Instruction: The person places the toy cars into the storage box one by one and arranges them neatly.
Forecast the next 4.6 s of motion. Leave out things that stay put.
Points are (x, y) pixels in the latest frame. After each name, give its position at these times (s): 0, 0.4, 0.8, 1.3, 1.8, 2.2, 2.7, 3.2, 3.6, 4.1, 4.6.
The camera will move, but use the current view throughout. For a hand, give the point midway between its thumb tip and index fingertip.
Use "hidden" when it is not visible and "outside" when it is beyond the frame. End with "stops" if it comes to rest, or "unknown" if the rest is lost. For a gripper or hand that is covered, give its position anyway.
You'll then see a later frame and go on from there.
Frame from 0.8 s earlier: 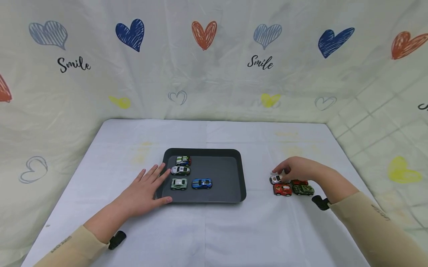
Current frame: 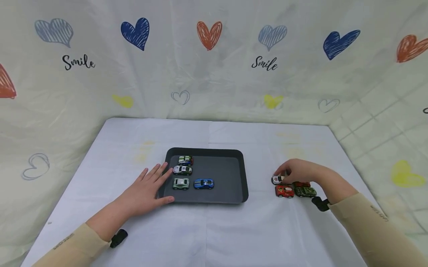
white and pink toy car: (281, 180) (279, 178) (275, 171) (260, 165) (242, 161) (226, 159) (210, 162) (207, 170) stops
right hand: (284, 181) (283, 177) (279, 171) (265, 165) (246, 161) (229, 158) (213, 163) (209, 170) (206, 171) (206, 168) (213, 165)

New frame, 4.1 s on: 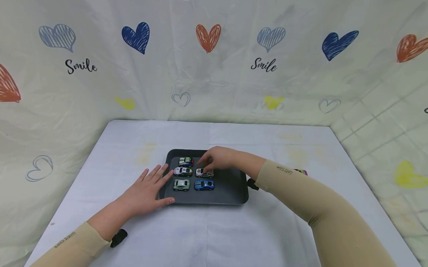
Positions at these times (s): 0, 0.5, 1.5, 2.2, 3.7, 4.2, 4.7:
orange-red toy car with white markings: (284, 192) (284, 192) (284, 192) (285, 192) (283, 192) (274, 181) (251, 164)
right hand: (205, 169) (212, 166) (276, 184) (288, 192) (287, 193) (278, 181) (255, 165)

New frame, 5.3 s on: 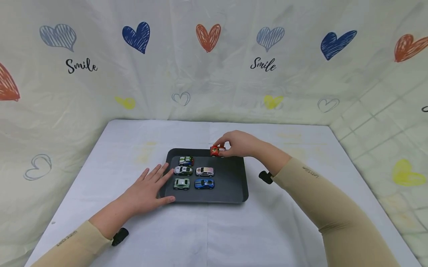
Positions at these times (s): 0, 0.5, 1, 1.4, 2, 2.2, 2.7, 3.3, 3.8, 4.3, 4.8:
orange-red toy car with white markings: (218, 151) (211, 158) (207, 161) stops
right hand: (223, 152) (214, 159) (212, 162) (210, 162) (208, 162) (208, 161) (209, 157) (227, 155) (261, 164) (291, 170) (301, 170)

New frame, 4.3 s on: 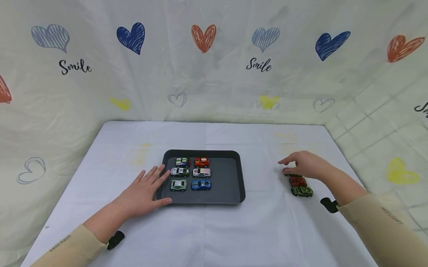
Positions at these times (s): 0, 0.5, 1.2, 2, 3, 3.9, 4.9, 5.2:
purple and yellow toy car: (292, 171) (292, 171) (292, 171) (280, 161) (231, 163) (224, 184) stops
right hand: (288, 170) (297, 170) (297, 172) (286, 162) (237, 164) (228, 185) (238, 173) (255, 170)

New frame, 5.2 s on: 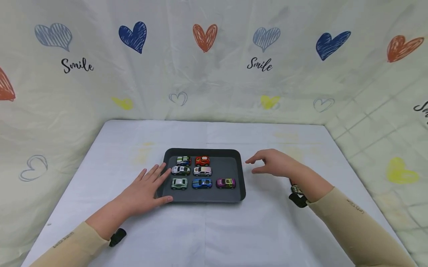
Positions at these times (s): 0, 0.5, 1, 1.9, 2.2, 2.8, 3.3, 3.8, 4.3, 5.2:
dark red toy car: (298, 181) (298, 181) (298, 181) (297, 179) (295, 175) (280, 168) (251, 160) (228, 161) (225, 169) (225, 171)
right hand: (256, 169) (290, 175) (301, 179) (301, 180) (297, 176) (283, 168) (254, 160) (231, 161) (227, 169) (227, 166)

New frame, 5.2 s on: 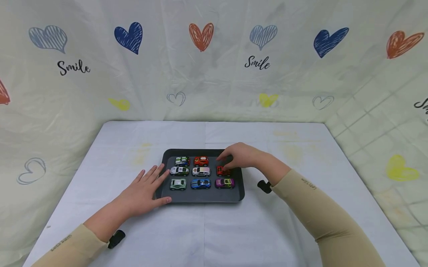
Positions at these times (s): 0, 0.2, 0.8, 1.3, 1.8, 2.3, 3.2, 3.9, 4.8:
green camouflage toy car: (301, 189) (301, 189) (301, 189) (301, 189) (301, 189) (301, 189) (292, 183) (260, 165) (225, 156)
right hand: (226, 166) (228, 164) (252, 163) (279, 174) (299, 184) (303, 191) (295, 184) (263, 167) (227, 158)

